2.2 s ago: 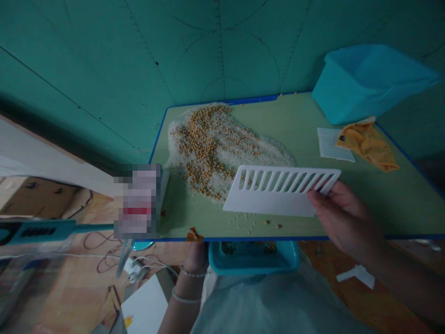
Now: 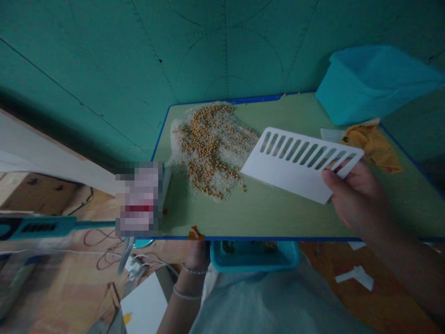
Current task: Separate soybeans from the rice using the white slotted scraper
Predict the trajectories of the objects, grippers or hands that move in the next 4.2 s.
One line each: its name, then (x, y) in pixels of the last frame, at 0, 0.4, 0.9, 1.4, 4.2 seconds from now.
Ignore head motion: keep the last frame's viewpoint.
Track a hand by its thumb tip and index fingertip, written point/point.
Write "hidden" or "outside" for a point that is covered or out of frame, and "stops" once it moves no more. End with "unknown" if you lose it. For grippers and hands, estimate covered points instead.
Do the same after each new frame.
white slotted scraper: (300, 165) (237, 163) (234, 177) (266, 171) (231, 185)
small teal plastic tray: (254, 256) (254, 257) (249, 256) (250, 256) (227, 256)
left hand: (211, 225)/(206, 222) (211, 228)/(203, 221) (208, 229)/(200, 224) (207, 229)/(200, 223) (188, 232)/(182, 215)
right hand: (319, 171)/(320, 163) (258, 163)/(261, 158) (255, 172)/(258, 168) (288, 171)/(288, 163) (253, 189)/(253, 186)

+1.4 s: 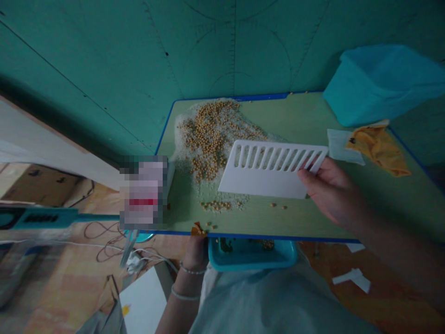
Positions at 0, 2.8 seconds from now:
white slotted scraper: (272, 169) (236, 182)
small teal plastic tray: (252, 254) (228, 253)
left hand: (210, 226)/(203, 219) (191, 228)/(184, 211)
right hand: (295, 170)/(294, 162) (259, 187)/(258, 184)

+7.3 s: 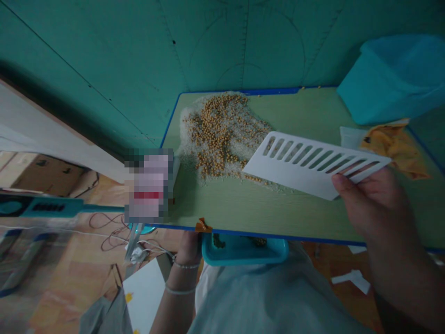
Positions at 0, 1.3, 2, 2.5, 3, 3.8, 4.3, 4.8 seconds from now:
white slotted scraper: (311, 165) (307, 171) (301, 178) (296, 180) (285, 198) (277, 228) (312, 199) (352, 168)
right hand: (329, 173)/(333, 164) (324, 176)/(328, 170) (322, 182)/(323, 175) (313, 186)/(315, 181) (306, 203)/(306, 198) (303, 234)/(297, 228) unknown

